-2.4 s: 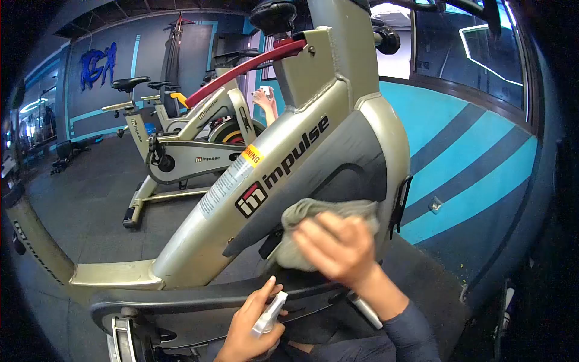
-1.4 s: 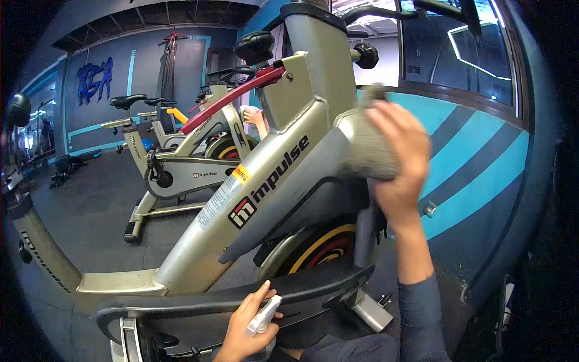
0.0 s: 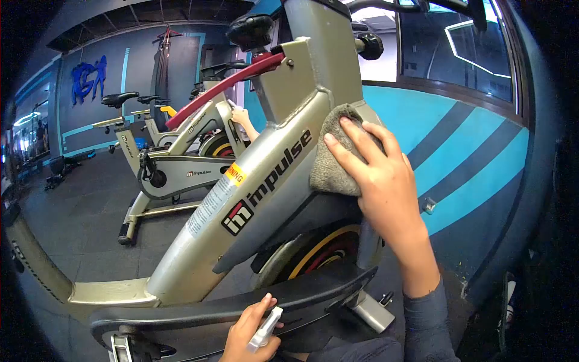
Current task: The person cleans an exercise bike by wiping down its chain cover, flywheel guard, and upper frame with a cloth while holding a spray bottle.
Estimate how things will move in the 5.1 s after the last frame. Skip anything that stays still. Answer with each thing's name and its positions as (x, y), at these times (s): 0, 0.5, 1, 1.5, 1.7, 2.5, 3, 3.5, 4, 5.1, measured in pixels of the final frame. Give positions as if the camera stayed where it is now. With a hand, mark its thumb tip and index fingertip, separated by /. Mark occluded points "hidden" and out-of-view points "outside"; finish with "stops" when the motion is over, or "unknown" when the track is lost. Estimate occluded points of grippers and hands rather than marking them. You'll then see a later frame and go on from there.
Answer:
grey-green cleaning cloth: (338, 152) (359, 237) (313, 168) (238, 276) (328, 158) (339, 208) (285, 259) (319, 186) (271, 289) (325, 207)
left hand: (273, 336)/(270, 295) (274, 339)/(271, 296) (274, 337)/(271, 296) (274, 336)/(271, 307) (272, 337)/(272, 297) (273, 338)/(273, 297) (276, 336)/(273, 297) (274, 338)/(273, 297) (275, 338)/(272, 307) (275, 338)/(272, 298)
right hand: (355, 165)/(334, 139) (377, 263)/(359, 218) (335, 187)/(321, 147) (251, 278)/(232, 262) (351, 173)/(337, 134) (356, 224)/(347, 183) (299, 268)/(291, 244) (333, 205)/(324, 167) (279, 301)/(267, 269) (335, 226)/(333, 181)

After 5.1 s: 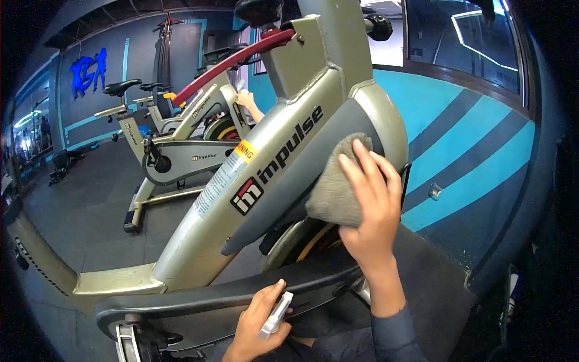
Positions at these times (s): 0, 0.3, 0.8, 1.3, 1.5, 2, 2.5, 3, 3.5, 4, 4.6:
grey-green cleaning cloth: (337, 186) (303, 217) (359, 225) (294, 234) (275, 280) (293, 212) (345, 219) (268, 267) (329, 191) (350, 240) (289, 184)
left hand: (283, 323)/(281, 281) (283, 321)/(282, 281) (284, 320)/(283, 281) (286, 324)/(281, 283) (286, 327)/(282, 295) (284, 320)/(283, 282) (284, 321)/(282, 281) (282, 323)/(279, 291) (286, 324)/(284, 284) stops
right hand: (346, 205)/(345, 158) (316, 230)/(313, 193) (353, 252)/(362, 194) (297, 250)/(295, 216) (284, 297)/(266, 267) (298, 232)/(295, 187) (343, 236)/(346, 192) (279, 268)/(268, 248) (340, 205)/(334, 175) (364, 259)/(352, 216) (307, 196)/(299, 162)

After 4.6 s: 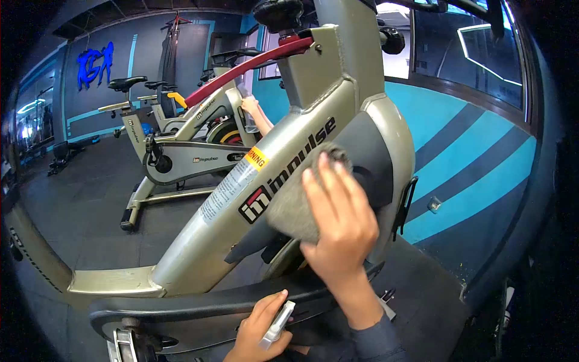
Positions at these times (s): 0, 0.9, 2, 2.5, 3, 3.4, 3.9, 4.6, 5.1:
grey-green cleaning cloth: (299, 195) (349, 186) (343, 212) (380, 147) (277, 239) (348, 239) (286, 266) (299, 268) (314, 272)
right hand: (315, 207)/(310, 173) (367, 208)/(361, 169) (356, 231)/(353, 196) (396, 179)/(390, 123) (290, 247)/(279, 222) (346, 254)/(351, 217) (287, 276)/(285, 249) (300, 284)/(294, 252) (308, 289)/(308, 255)

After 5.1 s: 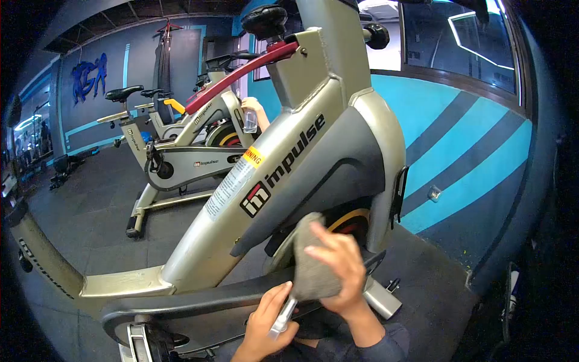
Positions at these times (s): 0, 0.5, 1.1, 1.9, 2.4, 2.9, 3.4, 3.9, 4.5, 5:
grey-green cleaning cloth: (314, 261) (348, 211) (287, 292) (286, 256) (324, 148) (258, 255) (355, 285) (320, 283) stops
clear spray bottle with white nozzle: (282, 319) (283, 319) (278, 330) (284, 318) (284, 318) (277, 328) (242, 341) (243, 357) (246, 344) (242, 337)
left hand: (294, 322)/(290, 292) (292, 321)/(292, 285) (294, 323)/(292, 293) (290, 321)/(287, 289) (289, 319)/(289, 284) (288, 329)/(280, 297) (252, 342)/(239, 311) (256, 359)/(245, 334) (263, 345)/(246, 325) (254, 339)/(242, 323)
right hand: (309, 278)/(306, 244) (345, 233)/(350, 192) (290, 308)/(278, 277) (301, 278)/(284, 234) (341, 169)/(332, 121) (269, 270)/(253, 239) (366, 280)/(356, 266) (327, 299)/(322, 267) stops

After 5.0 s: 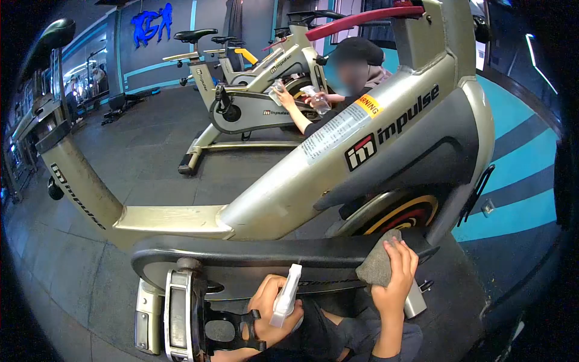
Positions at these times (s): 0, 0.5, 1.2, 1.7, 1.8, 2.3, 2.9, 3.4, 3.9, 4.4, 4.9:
grey-green cleaning cloth: (378, 261) (331, 266) (396, 259) (287, 269) (275, 266) (409, 255) (289, 273) (381, 265) (282, 286) (349, 259) (320, 261)
clear spray bottle with white nozzle: (286, 300) (286, 306) (286, 310) (280, 329) (273, 328) (276, 325) (283, 331) (283, 328) (266, 332) (289, 327) (289, 326)
left hand: (297, 304)/(292, 284) (297, 308)/(294, 288) (297, 311)/(300, 295) (288, 328)/(294, 313) (286, 327)/(293, 316) (285, 324)/(291, 311) (293, 332)/(297, 315) (294, 327)/(298, 313) (278, 329)/(280, 316) (299, 329)/(301, 313) (297, 329)/(300, 313)
right hand: (379, 279)/(386, 245) (327, 290)/(332, 247) (388, 267)/(404, 239) (293, 278)/(293, 242) (277, 276)/(284, 239) (405, 261)/(413, 242) (283, 294)/(291, 249) (365, 272)/(387, 251) (276, 297)/(262, 285) (337, 269)/(351, 243) (307, 274)/(322, 246)

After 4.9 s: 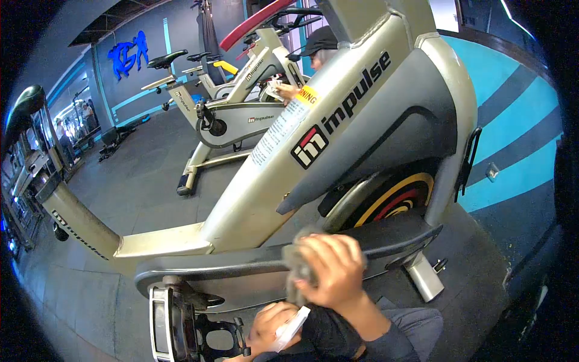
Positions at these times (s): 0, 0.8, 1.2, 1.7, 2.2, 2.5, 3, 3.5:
grey-green cleaning cloth: (302, 263) (302, 257) (378, 250) (383, 246) (382, 246) (382, 246) (382, 244) (438, 279)
clear spray bottle with white nozzle: (289, 329) (292, 325) (302, 328) (324, 327) (343, 312) (343, 314) (360, 304) (378, 288)
left hand: (299, 331)/(299, 315) (301, 328)/(303, 313) (310, 328)/(312, 312) (332, 330)/(335, 299) (351, 314)/(351, 283) (351, 317)/(349, 283) (370, 313)/(368, 274) (390, 297)/(386, 256)
right hand: (290, 278)/(302, 248) (292, 280)/(297, 245) (370, 262)/(373, 235) (375, 258)/(380, 235) (370, 264)/(376, 235) (371, 266)/(376, 234) (373, 265)/(375, 234) (457, 278)/(454, 263)

